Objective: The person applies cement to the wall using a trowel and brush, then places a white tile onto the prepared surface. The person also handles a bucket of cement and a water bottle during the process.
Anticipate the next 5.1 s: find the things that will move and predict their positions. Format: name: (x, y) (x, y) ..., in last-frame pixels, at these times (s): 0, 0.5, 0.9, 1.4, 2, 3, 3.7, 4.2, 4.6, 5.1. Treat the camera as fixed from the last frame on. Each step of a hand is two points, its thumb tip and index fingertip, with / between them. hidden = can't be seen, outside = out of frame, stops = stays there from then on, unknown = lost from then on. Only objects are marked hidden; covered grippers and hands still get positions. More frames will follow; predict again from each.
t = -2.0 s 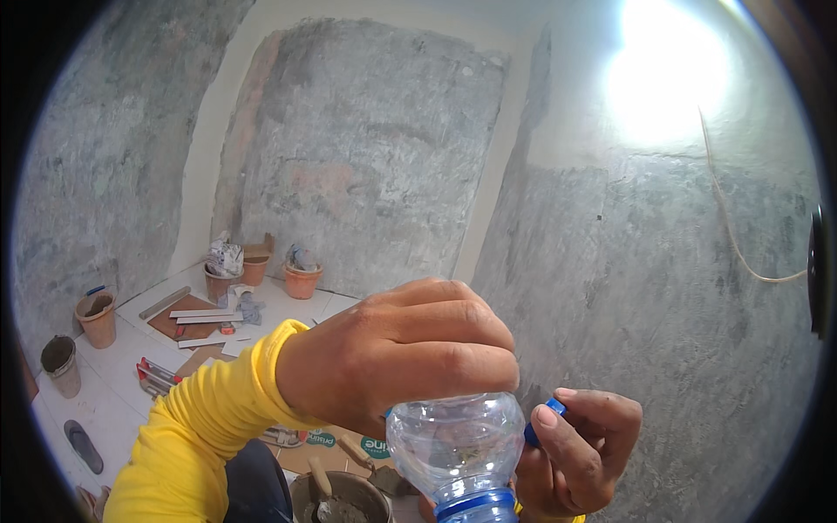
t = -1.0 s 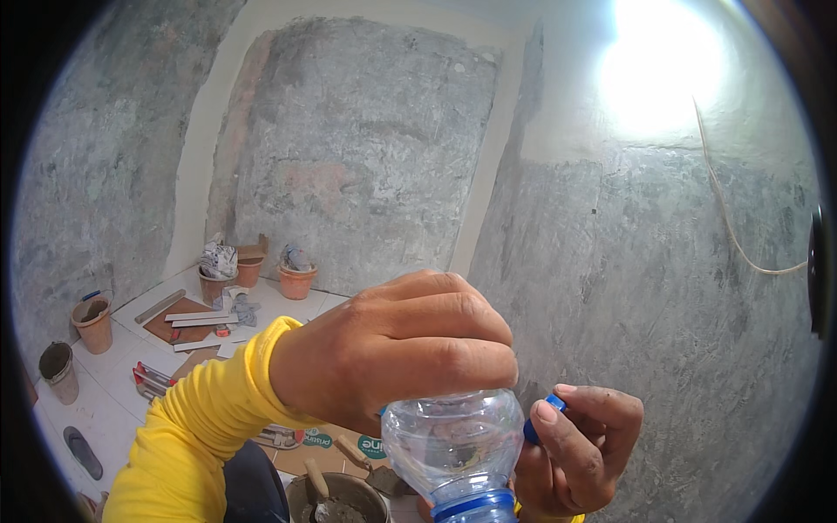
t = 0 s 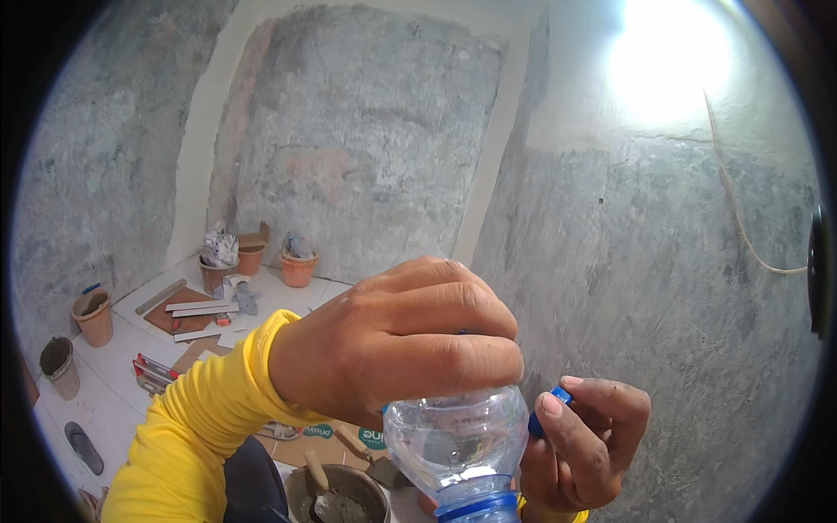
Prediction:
clear plastic water bottle: (455, 429) (437, 397) (390, 414) (369, 446) (367, 447) (308, 342) (327, 397) (324, 388) stops
blue bottle cap: (548, 411) (427, 349) (365, 377) (302, 392) (375, 408) (323, 317) (314, 366) stops
left hand: (479, 421)/(519, 375) (438, 434)/(460, 361) (416, 447)/(430, 404) (395, 481)/(436, 444) (409, 481)/(435, 440) (329, 344)/(312, 325) (324, 385)/(318, 382) unknown
right hand: (510, 425)/(540, 401) (478, 425)/(517, 370) (456, 418)/(479, 378) (447, 447)/(432, 410) (444, 412)/(467, 405) (516, 402)/(527, 415) outside outside outside outside

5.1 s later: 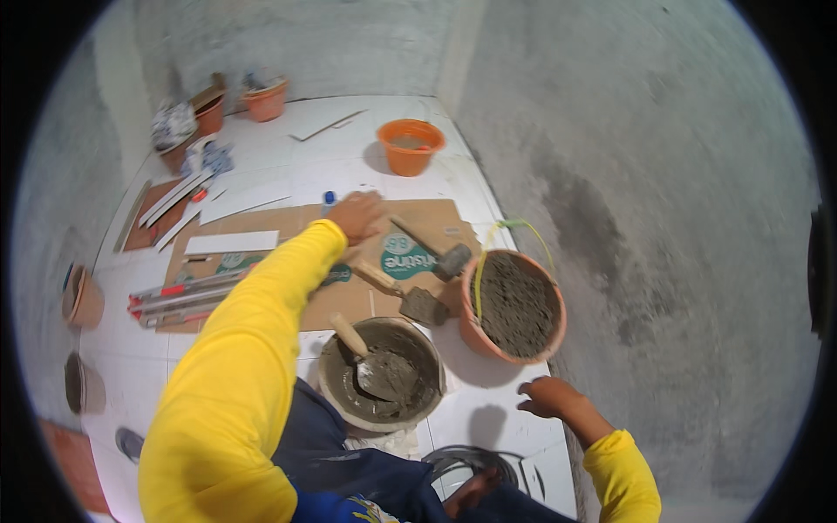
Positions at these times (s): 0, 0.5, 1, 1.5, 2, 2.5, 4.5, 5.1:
left hand: (377, 230)/(384, 209) (385, 243)/(383, 242) (406, 265)/(420, 260) (372, 277)/(376, 267) (381, 276)/(384, 268) (379, 280)/(388, 271) (409, 283)/(414, 272) (406, 279)/(414, 270)
right hand: (520, 410)/(522, 397) (507, 432)/(511, 423) (514, 416)/(512, 405) (513, 411)/(510, 398) (522, 403)/(522, 389) (526, 409)/(526, 395) (536, 409)/(534, 397) (532, 409)/(530, 396)

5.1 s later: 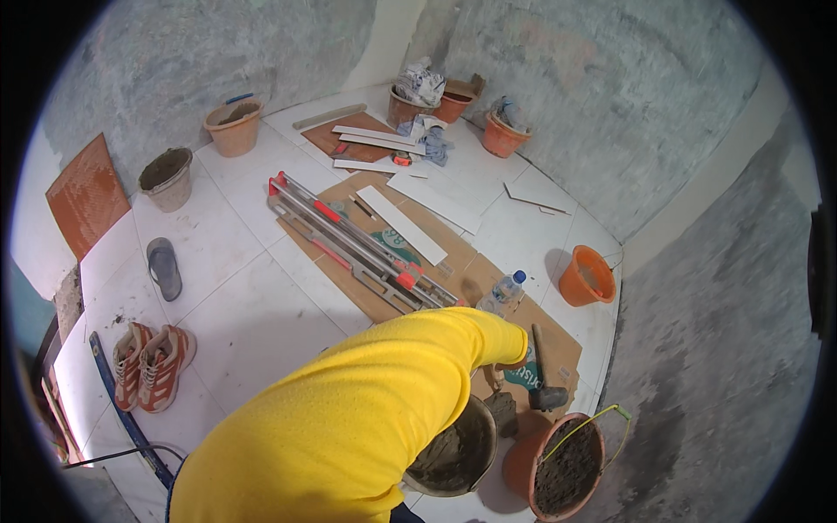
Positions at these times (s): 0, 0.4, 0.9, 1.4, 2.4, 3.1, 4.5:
orange and black tape measure: (402, 158) (402, 158) (402, 158) (402, 158) (402, 158) (392, 165) (473, 65)
left hand: (504, 378)/(513, 375) (517, 364)/(527, 361) (434, 390)/(427, 385) (279, 391)/(281, 349) (355, 182)/(336, 194) (405, 179)/(379, 172) (479, 65)/(470, 80)
right hand: outside outside outside outside (608, 249)/(595, 267) (558, 165)/(558, 175) (484, 77)/(482, 80)

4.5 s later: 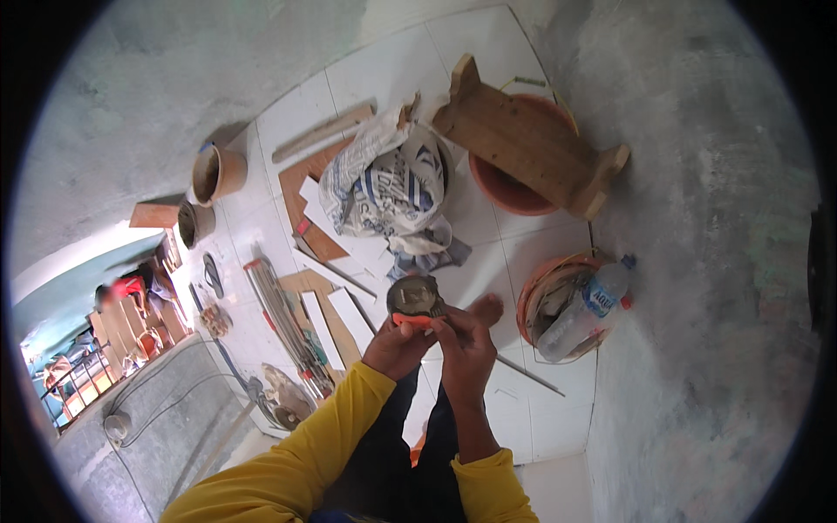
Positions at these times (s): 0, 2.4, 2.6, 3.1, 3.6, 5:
right hand: (439, 326)/(448, 316) (460, 316)/(459, 314) (460, 316)/(458, 314) (459, 315)/(457, 312) (459, 313)/(455, 311) (445, 311)/(446, 308)

